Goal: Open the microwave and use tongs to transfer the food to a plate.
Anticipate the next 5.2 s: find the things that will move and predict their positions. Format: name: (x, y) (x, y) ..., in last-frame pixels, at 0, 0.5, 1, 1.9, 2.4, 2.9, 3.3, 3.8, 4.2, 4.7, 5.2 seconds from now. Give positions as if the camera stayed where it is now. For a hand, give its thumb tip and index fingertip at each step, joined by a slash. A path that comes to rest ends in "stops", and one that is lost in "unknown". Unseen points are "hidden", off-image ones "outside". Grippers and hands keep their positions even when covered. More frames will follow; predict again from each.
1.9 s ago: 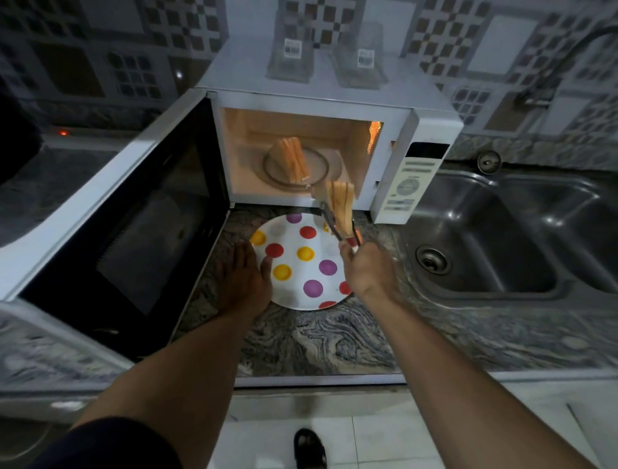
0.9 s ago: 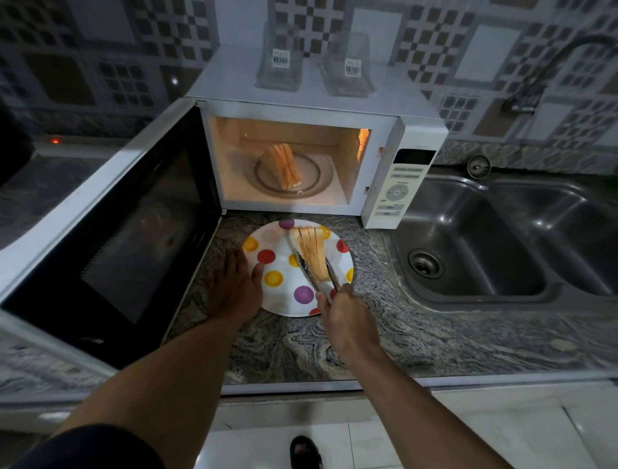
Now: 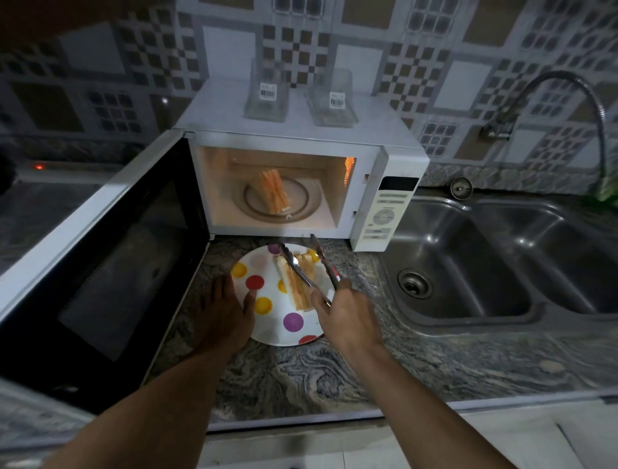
triangular sandwich: (274, 191) (274, 191) (272, 188) (276, 196) (271, 237) (272, 267) (277, 274) (275, 278) (276, 283) stops
metal tongs: (312, 271) (294, 204) (280, 203) (283, 217) (278, 263) (280, 294) (283, 300) (282, 302) (286, 279) (284, 228) (305, 220)
left hand: (250, 290)/(225, 275) (252, 288)/(229, 278) (250, 287)/(229, 277) (245, 284)/(226, 267) (244, 294)/(226, 273) (243, 295)/(226, 275) (243, 295)/(225, 274) (243, 296)/(224, 275) (237, 282)/(234, 277) (294, 229)/(292, 241) (306, 200)/(305, 204)
right hand: (315, 284)/(338, 287) (293, 215)/(308, 222) (287, 211)/(290, 216) (288, 222)/(301, 235) (287, 272)/(304, 284) (283, 306)/(301, 317) (285, 314)/(305, 315) (284, 316)/(301, 325) (292, 293)/(312, 301) (300, 262)/(291, 273) (315, 294)/(312, 282)

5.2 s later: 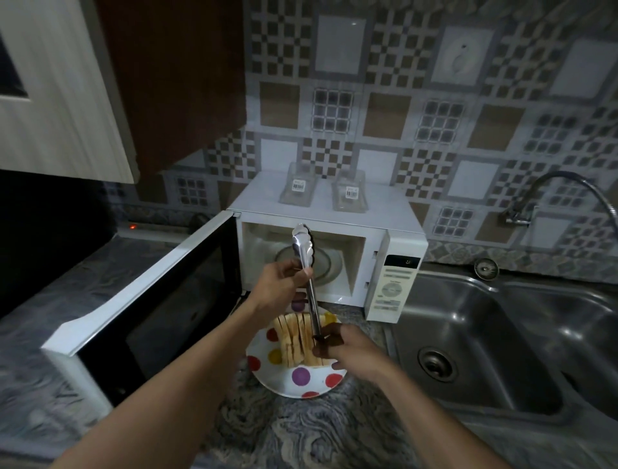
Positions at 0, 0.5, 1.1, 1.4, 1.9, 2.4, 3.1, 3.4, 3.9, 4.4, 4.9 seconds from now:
metal tongs: (310, 285) (309, 282) (309, 282) (309, 282) (312, 289) (310, 290) (295, 303) (272, 318) (263, 347) (264, 356) (271, 357)
left hand: (311, 269)/(312, 272) (311, 265)/(313, 266) (309, 265)/(311, 268) (308, 263)/(309, 268) (313, 269)/(312, 275) (308, 269)/(312, 273) (298, 287)/(286, 277) (277, 302)/(271, 297) (276, 330)/(266, 326) (280, 337)/(264, 328) (267, 339)/(260, 331)
right hand: (313, 350)/(312, 340) (309, 333)/(308, 329) (312, 322)/(312, 326) (317, 323)/(314, 313) (318, 315)/(318, 314) (314, 306)/(310, 278) (315, 309)/(315, 306) (333, 317)/(333, 309) (341, 348)/(341, 322) stops

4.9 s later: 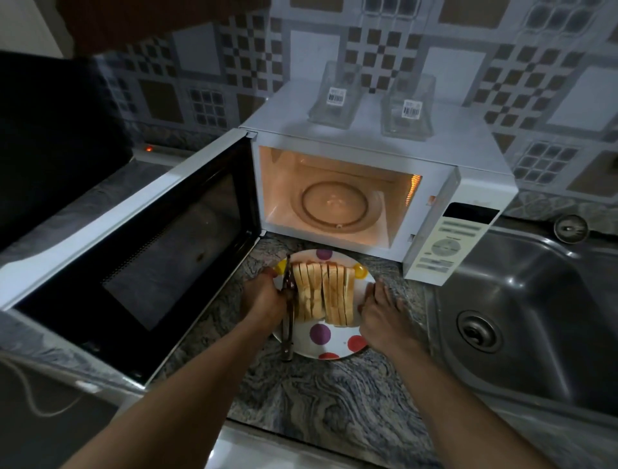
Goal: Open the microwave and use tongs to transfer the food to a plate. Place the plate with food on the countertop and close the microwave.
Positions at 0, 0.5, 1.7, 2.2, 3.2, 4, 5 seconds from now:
triangular sandwich: (339, 294) (339, 294) (345, 297) (349, 296) (327, 411) outside outside
triangular sandwich: (309, 291) (309, 291) (314, 291) (314, 288) (247, 410) outside outside
metal tongs: (288, 308) (288, 308) (290, 306) (285, 306) (188, 439) outside outside
white polka-dot plate: (321, 304) (321, 304) (327, 307) (327, 308) (263, 465) outside outside
left hand: (285, 289)/(277, 279) (276, 294)/(272, 282) (280, 298)/(285, 270) (272, 295)/(283, 261) (179, 400)/(217, 326) outside outside
right hand: (367, 310)/(373, 281) (362, 304)/(371, 282) (370, 320)/(381, 284) (370, 322)/(385, 281) outside/(387, 408) outside outside

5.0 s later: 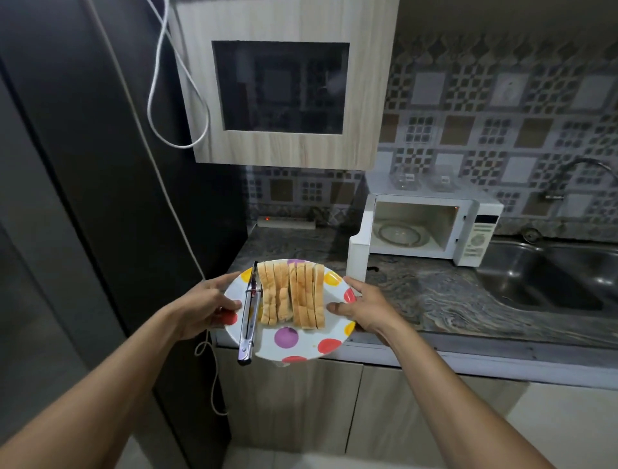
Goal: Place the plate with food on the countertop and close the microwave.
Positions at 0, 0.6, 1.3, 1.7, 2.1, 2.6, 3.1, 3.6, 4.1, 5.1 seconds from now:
triangular sandwich: (307, 295) (278, 266) (283, 254) (289, 261) (293, 266) (294, 271) (295, 273) (293, 266) stops
triangular sandwich: (275, 293) (251, 265) (264, 251) (271, 259) (276, 263) (277, 268) (278, 271) (276, 264) stops
metal tongs: (250, 313) (230, 280) (248, 258) (257, 264) (262, 268) stops
white polka-dot plate: (289, 309) (264, 278) (273, 262) (280, 269) (283, 273) (285, 277) (285, 279) (295, 269) stops
microwave door: (362, 240) (362, 240) (362, 240) (362, 240) (362, 240) (362, 240) (362, 240) (362, 240) (360, 243) (408, 238)
left hand: (240, 307)/(253, 277) (219, 277)/(224, 254) (239, 258)/(247, 244) (252, 266)/(254, 257) (258, 266)/(255, 258) (261, 272)/(258, 261) (258, 275)/(261, 268) (271, 239)/(274, 234) (334, 207)/(340, 198) (416, 216)/(409, 203)
right hand: (331, 311)/(338, 284) (293, 275)/(302, 255) (294, 261)/(302, 248) (297, 268)/(302, 258) (298, 271)/(308, 263) (303, 274)/(312, 266) (301, 273)/(317, 263) (308, 252)/(314, 250) (340, 224)/(347, 206) (442, 225)/(440, 205)

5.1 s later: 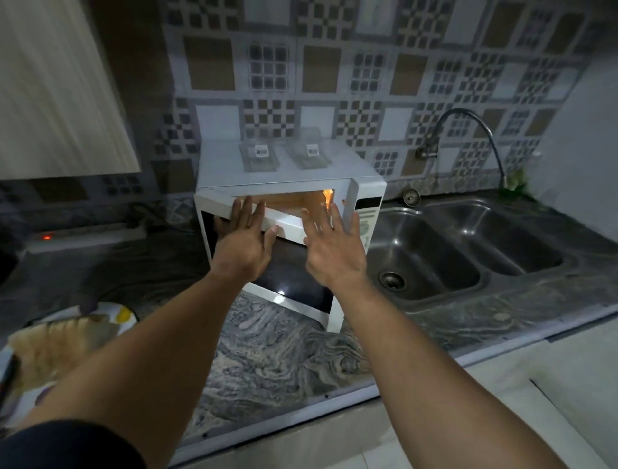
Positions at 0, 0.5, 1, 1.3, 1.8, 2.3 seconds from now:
microwave door: (270, 259) (281, 232) (285, 219) stops
left hand: (273, 227)/(260, 202) (296, 204)/(272, 180) (293, 194)/(267, 174) (291, 186)/(266, 168) stops
right hand: (313, 239)/(306, 205) (321, 199)/(322, 176) (320, 191)/(321, 167) (322, 188)/(321, 166) (319, 188)/(324, 173) (321, 186)/(323, 172)

